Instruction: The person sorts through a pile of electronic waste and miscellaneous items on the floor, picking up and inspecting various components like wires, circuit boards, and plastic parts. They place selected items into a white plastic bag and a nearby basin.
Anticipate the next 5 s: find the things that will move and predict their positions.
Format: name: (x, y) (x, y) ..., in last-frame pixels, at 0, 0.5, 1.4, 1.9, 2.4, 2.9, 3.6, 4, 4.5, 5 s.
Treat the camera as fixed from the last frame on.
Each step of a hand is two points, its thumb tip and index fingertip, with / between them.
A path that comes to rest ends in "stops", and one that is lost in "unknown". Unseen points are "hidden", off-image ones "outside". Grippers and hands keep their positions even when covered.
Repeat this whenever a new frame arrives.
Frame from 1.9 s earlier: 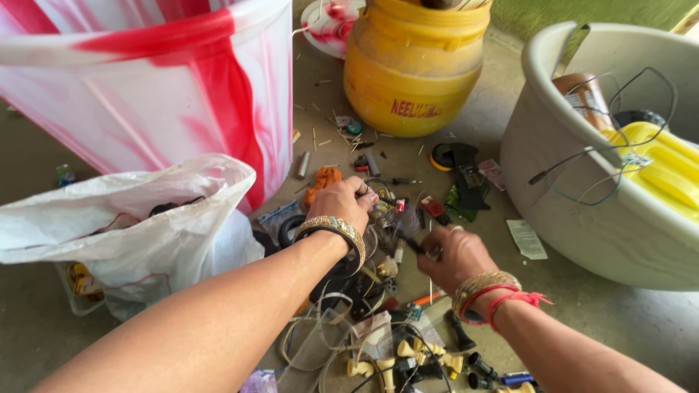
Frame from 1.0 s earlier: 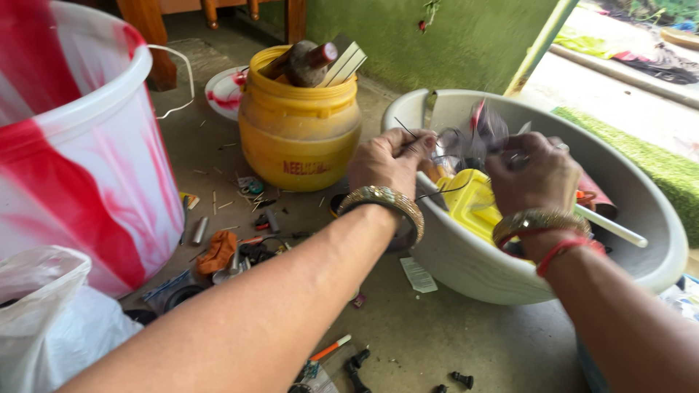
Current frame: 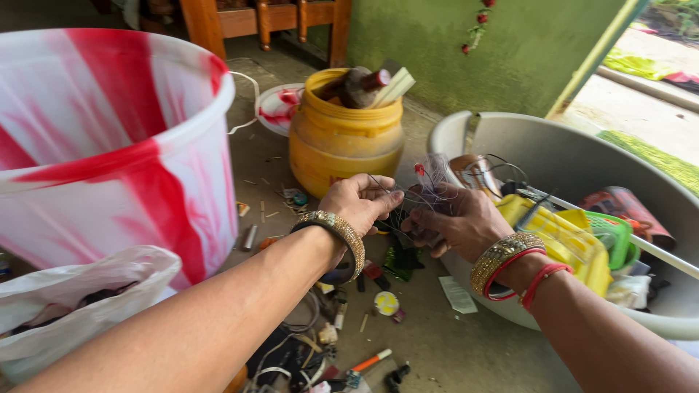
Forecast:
tangled purple wire bundle: (430, 186) (364, 209) (303, 233) (294, 222) (303, 223) (301, 221) (325, 218) (317, 212) (291, 174) (152, 132)
left hand: (404, 194)/(396, 187) (337, 231)/(332, 207) (312, 258)/(312, 262) (301, 247)/(313, 256) (321, 257)/(301, 243) (301, 237)/(302, 239) (318, 235)/(323, 240) (310, 228)/(314, 232) (272, 192)/(266, 181) (134, 147)/(127, 139)
right hand: (417, 214)/(412, 208) (386, 229)/(372, 210) (313, 234)/(299, 204) (306, 243)/(341, 151) (332, 236)/(327, 221) (333, 222)/(352, 226) (373, 205)/(386, 207) (369, 194)/(382, 192) (321, 143)/(317, 116) (184, 125)/(185, 108)

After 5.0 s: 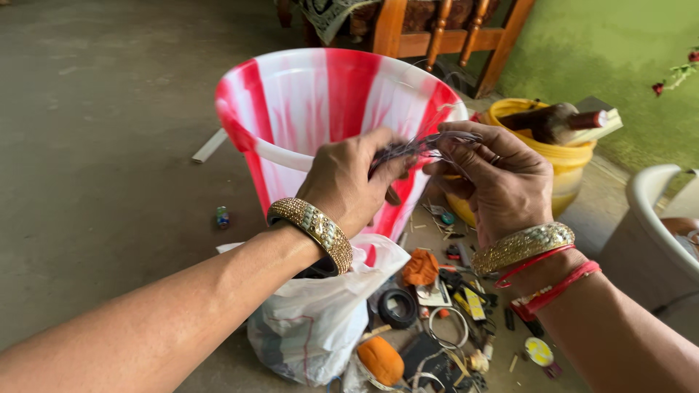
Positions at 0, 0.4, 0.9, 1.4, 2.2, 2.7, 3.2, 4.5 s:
tangled purple wire bundle: (424, 146) (381, 51) hidden hidden hidden hidden hidden hidden
flat orange phone battery: (434, 294) (434, 294) (434, 294) (432, 297) (430, 302) (439, 295) (448, 282) (313, 240)
left hand: (413, 157)/(403, 149) (337, 84)/(319, 29) (367, 149)/(376, 94) (457, 241)/(486, 222) (410, 308)/(417, 288) (413, 304)/(416, 305) (432, 279)/(420, 282) (281, 226)/(280, 225)
right hand: (454, 145)/(451, 130) (390, 77)/(405, 52) (389, 100)/(398, 70) (458, 222)/(468, 209) (433, 314)/(436, 302) (449, 309)/(455, 298) (468, 293)/(464, 285) (332, 223)/(345, 210)

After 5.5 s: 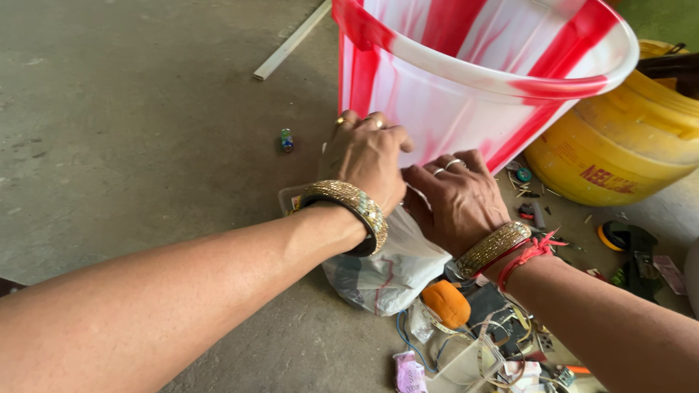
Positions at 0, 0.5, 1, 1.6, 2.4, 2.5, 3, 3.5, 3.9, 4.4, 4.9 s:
flat black phone battery: (484, 301) (484, 301) (479, 310) (481, 317) (546, 257) (550, 252) (542, 221) (589, 214) outside hidden hidden
white plastic bag: (382, 257) (376, 212) stops
left hand: (391, 159)/(408, 147) (489, 212)/(515, 183) (477, 263)/(493, 259) (474, 278)/(486, 271) (510, 259)/(508, 245) (515, 250)/(513, 242) (504, 197)/(505, 197) (547, 191)/(525, 174) outside outside outside
right hand: (404, 197)/(405, 179) (510, 223)/(511, 203) (474, 322)/(492, 283) (478, 348)/(479, 289) (583, 275)/(573, 239) (586, 270)/(578, 237) (576, 215)/(571, 200) (640, 207)/(621, 200) outside outside outside

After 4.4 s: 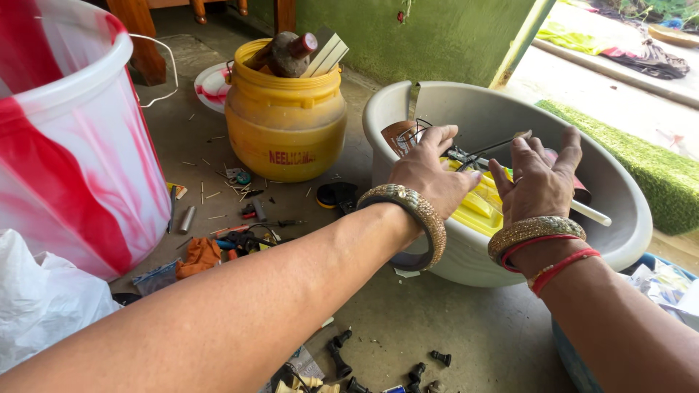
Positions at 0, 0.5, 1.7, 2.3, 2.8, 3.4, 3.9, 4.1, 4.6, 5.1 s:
flat orange phone battery: hidden hidden hidden hidden hidden (39, 280) (29, 273) (26, 280) (77, 241) (212, 211)
white plastic bag: (44, 300) (44, 300) (21, 347) (42, 344) (39, 346) (62, 329) (53, 331) (35, 337) outside outside
left hand: (479, 175)/(450, 127) (375, 180)/(374, 159) (18, 321)/(13, 297) (42, 374)/(30, 274) (26, 369)/(4, 260) (5, 308)/outside outside outside (22, 255)/(7, 247) (178, 212)/(165, 204)
right hand: (523, 143)/(575, 128) (392, 162)/(391, 151) (56, 305)/(65, 271) (99, 317)/(81, 266) (122, 290)/(80, 260) (41, 302)/(22, 303) (45, 291)/(23, 289) (30, 283)/(27, 276) (53, 217)/(78, 191) (201, 212)/(211, 195)

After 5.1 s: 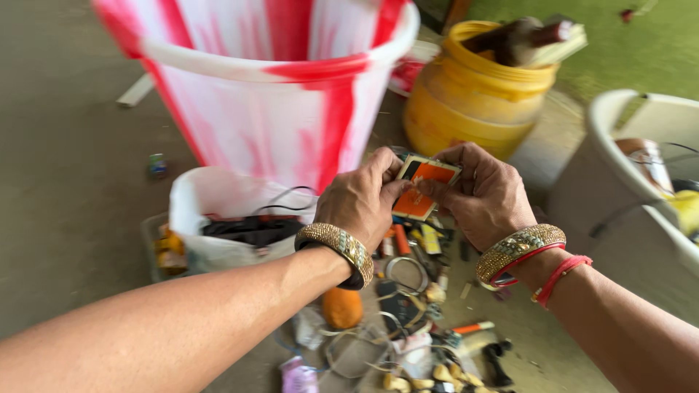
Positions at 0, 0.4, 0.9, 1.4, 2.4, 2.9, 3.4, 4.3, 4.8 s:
flat orange phone battery: (424, 188) (624, 188) hidden hidden hidden hidden hidden hidden hidden
black circuit board: (393, 306) hidden hidden hidden (382, 299) (387, 294) (403, 255) (408, 241) (445, 226)
left hand: (408, 181)/(396, 170) (581, 185)/(605, 159) (600, 242)/(616, 223) (470, 294)/(480, 277) (323, 300)/(345, 264) (361, 299)/(364, 264) (389, 230)/(371, 253) (395, 229)/(396, 223) (435, 208)/(425, 210)
right hand: (423, 186)/(432, 172) (630, 190)/(647, 173) (643, 241)/(663, 199) (509, 309)/(502, 278) (387, 290)/(381, 275) (381, 307)/(388, 283) (421, 283)/(425, 271) (437, 262)/(438, 256) (462, 249)/(460, 248)

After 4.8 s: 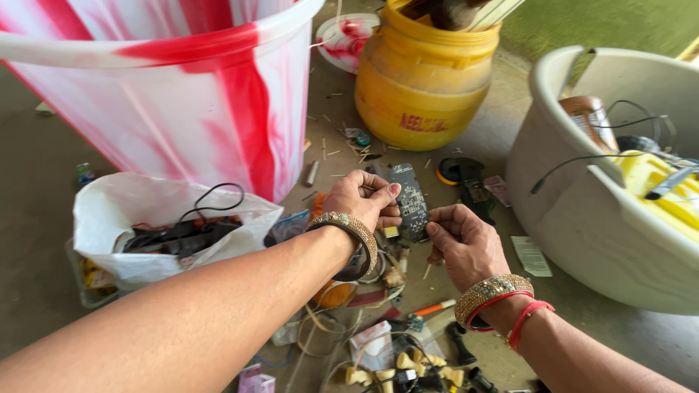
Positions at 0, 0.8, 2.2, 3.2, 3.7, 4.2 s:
black circuit board: (410, 202) (645, 130) hidden hidden hidden hidden
round black and yellow tape roll: (451, 170) hidden (441, 164) (396, 187) stops
flat black plastic piece: (474, 188) hidden hidden (421, 183) (410, 186) hidden
small round teal cap: (363, 140) (363, 140) (363, 140) (363, 140) (369, 137) (388, 149)
left hand: (398, 183)/(388, 187) (564, 169)/(561, 141) (380, 169)/(365, 126) (363, 148)/(345, 125) (377, 162)/(365, 130) (378, 180)/(389, 164)
right hand: (428, 224)/(427, 222) (640, 157)/(689, 125) (421, 184)/(438, 159) (394, 158)/(413, 149) (411, 151)/(439, 122) (401, 164)/(405, 161)

